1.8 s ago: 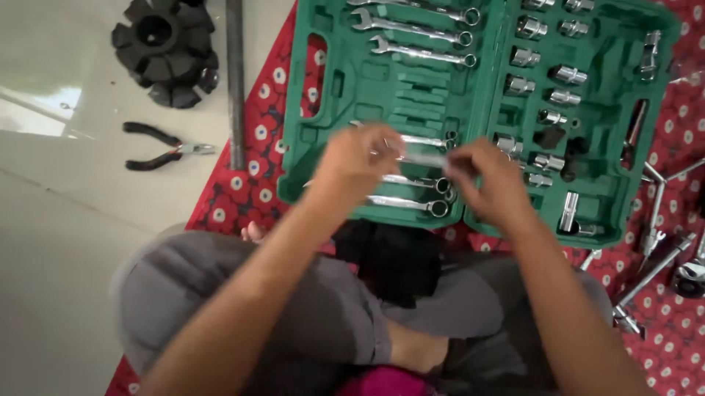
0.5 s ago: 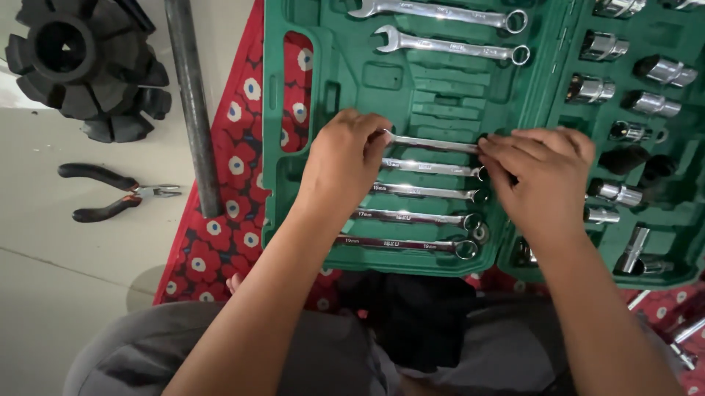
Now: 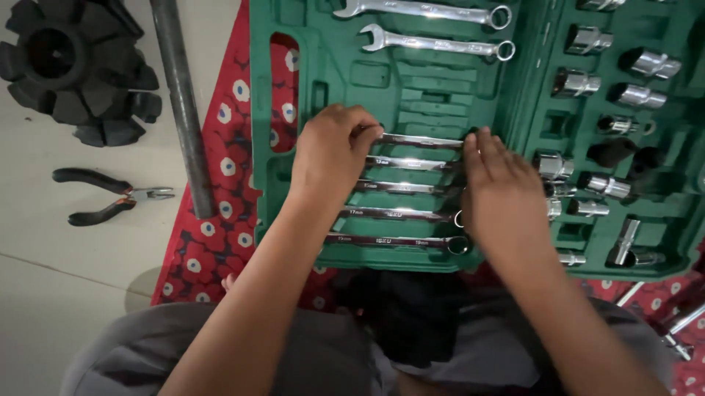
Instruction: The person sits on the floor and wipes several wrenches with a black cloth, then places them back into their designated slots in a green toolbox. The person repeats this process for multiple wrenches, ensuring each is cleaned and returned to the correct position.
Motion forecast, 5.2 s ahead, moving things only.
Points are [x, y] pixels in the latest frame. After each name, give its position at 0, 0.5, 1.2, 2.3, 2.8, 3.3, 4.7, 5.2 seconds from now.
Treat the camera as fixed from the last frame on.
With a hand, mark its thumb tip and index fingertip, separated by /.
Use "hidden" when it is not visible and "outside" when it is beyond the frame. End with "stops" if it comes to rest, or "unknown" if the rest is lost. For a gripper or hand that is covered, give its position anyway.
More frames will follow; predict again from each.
small silver combination wrench: [628, 296] [628, 296] [628, 296] [628, 296] [628, 296] [579, 269] [427, 320] [445, 372]
black cloth: [402, 316] [402, 316] [402, 316] [402, 316] [402, 316] [402, 316] [418, 276] [493, 327]
left hand: [377, 134]/[374, 128] [375, 126]/[369, 128] [403, 176]/[382, 117] [536, 310]/[564, 273] [684, 324]/outside [637, 320]/[658, 298] [411, 307]/[433, 298] [415, 333]/[446, 350]
right hand: [473, 177]/[469, 137] [458, 194]/[462, 140] [450, 188]/[459, 130] [640, 344]/[633, 315] [625, 322]/[620, 309] [566, 282]/[569, 279] [433, 279]/[441, 272] [623, 368]/[585, 323]

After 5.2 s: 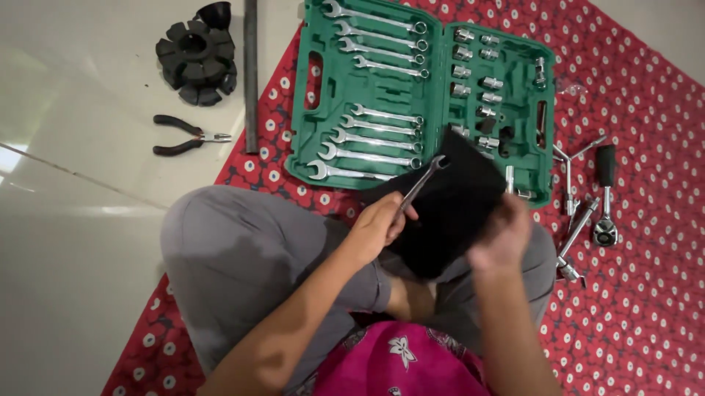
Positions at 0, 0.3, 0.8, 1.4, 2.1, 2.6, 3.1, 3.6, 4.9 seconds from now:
small silver combination wrench: [416, 188] [412, 201] [416, 195] [416, 203] [408, 205] [426, 208] [418, 208] [422, 186] [374, 191]
black cloth: [443, 207] [406, 194] [400, 204] [405, 203] [397, 201] [419, 204] [404, 203] [396, 205] [403, 231]
left hand: [396, 201]/[416, 213] [406, 207]/[407, 201] [401, 208]/[408, 216] [403, 216]/[404, 223] [398, 215]/[400, 224] [405, 215]/[401, 227] [406, 215]/[405, 226] [399, 211]/[401, 213] [372, 166]/[367, 193]
right hand: [509, 196]/[488, 183] [432, 204]/[447, 175] [420, 214]/[419, 194] [440, 198]/[442, 190] [424, 211]/[418, 203] [461, 194]/[464, 188] [430, 211]/[433, 201] [409, 210]/[407, 208] [410, 226]/[414, 221]

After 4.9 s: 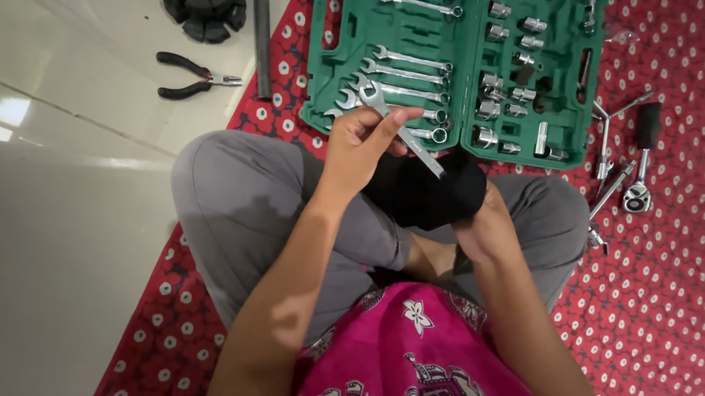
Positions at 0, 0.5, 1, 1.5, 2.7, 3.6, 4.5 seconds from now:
small silver combination wrench: [408, 137] [418, 137] [416, 111] [458, 139] hidden [429, 169] hidden
black cloth: [427, 189] [434, 190] [428, 185] [448, 168] [420, 169] [444, 165] [423, 169]
left hand: [405, 109]/[397, 141] [420, 124]/[416, 144] [434, 144]/[432, 151] [439, 153]/[437, 170] [407, 180]/[426, 161] [418, 182]/[423, 178] [395, 181]/[403, 163]
right hand: [436, 182]/[441, 178] [450, 181]/[458, 175] [451, 183]/[446, 172] [455, 159]/[449, 157] [432, 172]/[432, 168] [473, 156]/[475, 150] [426, 165]/[428, 159]

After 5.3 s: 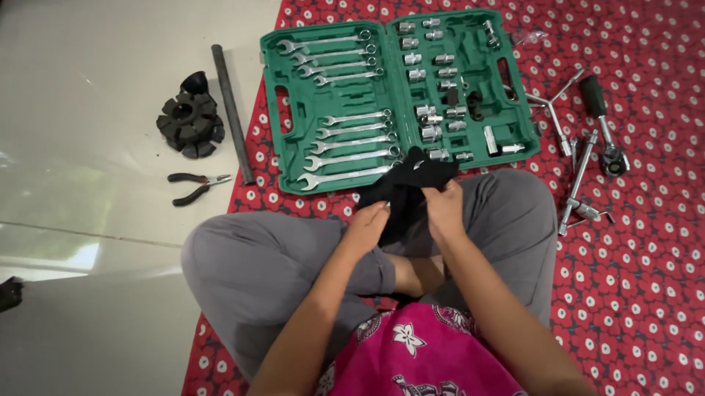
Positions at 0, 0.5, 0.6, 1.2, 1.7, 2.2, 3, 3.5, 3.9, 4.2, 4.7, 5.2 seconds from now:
small silver combination wrench: [391, 201] [390, 208] [392, 205] [391, 203] [396, 181] [393, 182] [380, 191] [346, 190] [347, 193] [361, 193] [364, 179] [320, 178]
black cloth: [405, 189] [408, 191] [407, 190] [407, 188] [395, 194] [394, 199] [389, 215] [384, 215] [392, 215] [403, 220] [415, 210] [396, 218]
left hand: [386, 212]/[389, 219] [392, 214]/[385, 224] [391, 214]/[385, 225] [391, 212]/[388, 216] [386, 210]/[385, 206] [382, 211]/[382, 194] [371, 190]/[377, 191] [323, 171]/[333, 169] [309, 174]/[324, 171] [323, 174]/[339, 173] [366, 184]/[374, 187] [334, 187]/[347, 194]
right hand: [418, 181]/[421, 172] [422, 177]/[427, 169] [423, 175]/[426, 167] [420, 178]/[423, 170] [401, 198]/[401, 198] [395, 203]/[395, 198] [398, 214]/[392, 206] [397, 224]/[396, 224] [396, 222]/[399, 213] [411, 219]/[413, 212] [410, 219]/[410, 216] [397, 217]/[395, 216]

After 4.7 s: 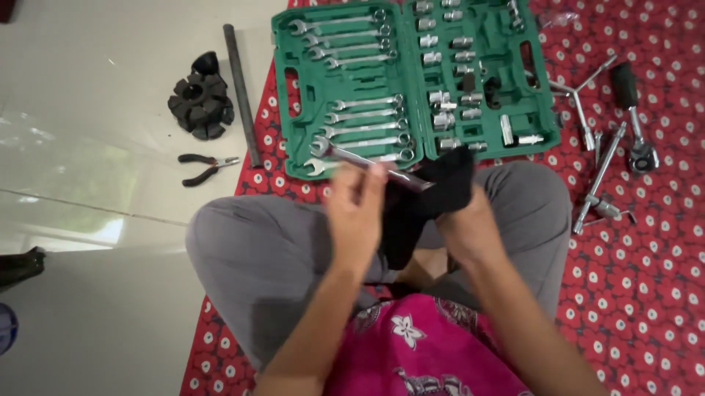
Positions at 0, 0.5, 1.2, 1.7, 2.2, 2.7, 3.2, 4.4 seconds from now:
small silver combination wrench: [374, 166] [330, 162] [443, 181] [434, 180] [431, 191] [442, 188] [454, 187] [419, 163]
black cloth: [426, 200] [406, 208] [431, 200] [426, 205] [420, 208] [443, 198] [447, 194] [414, 197]
left hand: [374, 170]/[383, 174] [344, 173]/[357, 180] [409, 207]/[412, 230] [407, 202]/[410, 224] [407, 198]/[397, 224] [413, 202]/[402, 227] [420, 206]/[413, 235] [425, 215]/[414, 230]
right hand: [420, 209]/[421, 206] [408, 206]/[406, 205] [461, 180]/[459, 173] [446, 184]/[445, 180] [438, 196]/[436, 184] [474, 174]/[476, 157] [490, 178]/[491, 173] [427, 207]/[421, 205]

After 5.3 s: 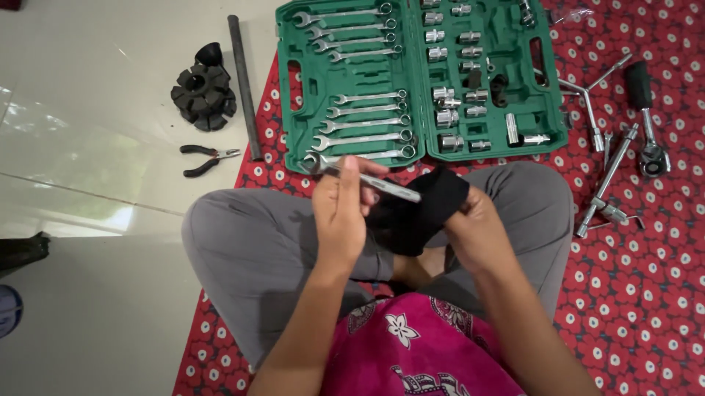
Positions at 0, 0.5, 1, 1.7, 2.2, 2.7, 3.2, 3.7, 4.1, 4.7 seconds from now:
small silver combination wrench: [372, 181] [382, 186] [375, 168] [369, 192] [358, 131] [371, 69] [373, 84] [372, 59] [372, 49] [375, 59]
black cloth: [419, 208] [426, 214] [424, 210] [418, 213] [395, 209] stops
left hand: [351, 161]/[385, 172] [367, 167]/[401, 172] [393, 187]/[402, 200] [368, 190]/[384, 186] [363, 123]/[359, 125] [335, 72]/[335, 73] [339, 87]/[340, 83] [338, 62]/[337, 52] [338, 51]/[336, 41] [343, 63]/[342, 55]
right hand: [424, 203]/[425, 197] [452, 204]/[442, 202] [443, 203]/[430, 188] [424, 178]/[431, 173] [411, 137]/[398, 134] [410, 67]/[403, 63] [401, 84]/[400, 78] [404, 64]/[403, 57] [406, 54]/[405, 49] [408, 60]/[403, 51]

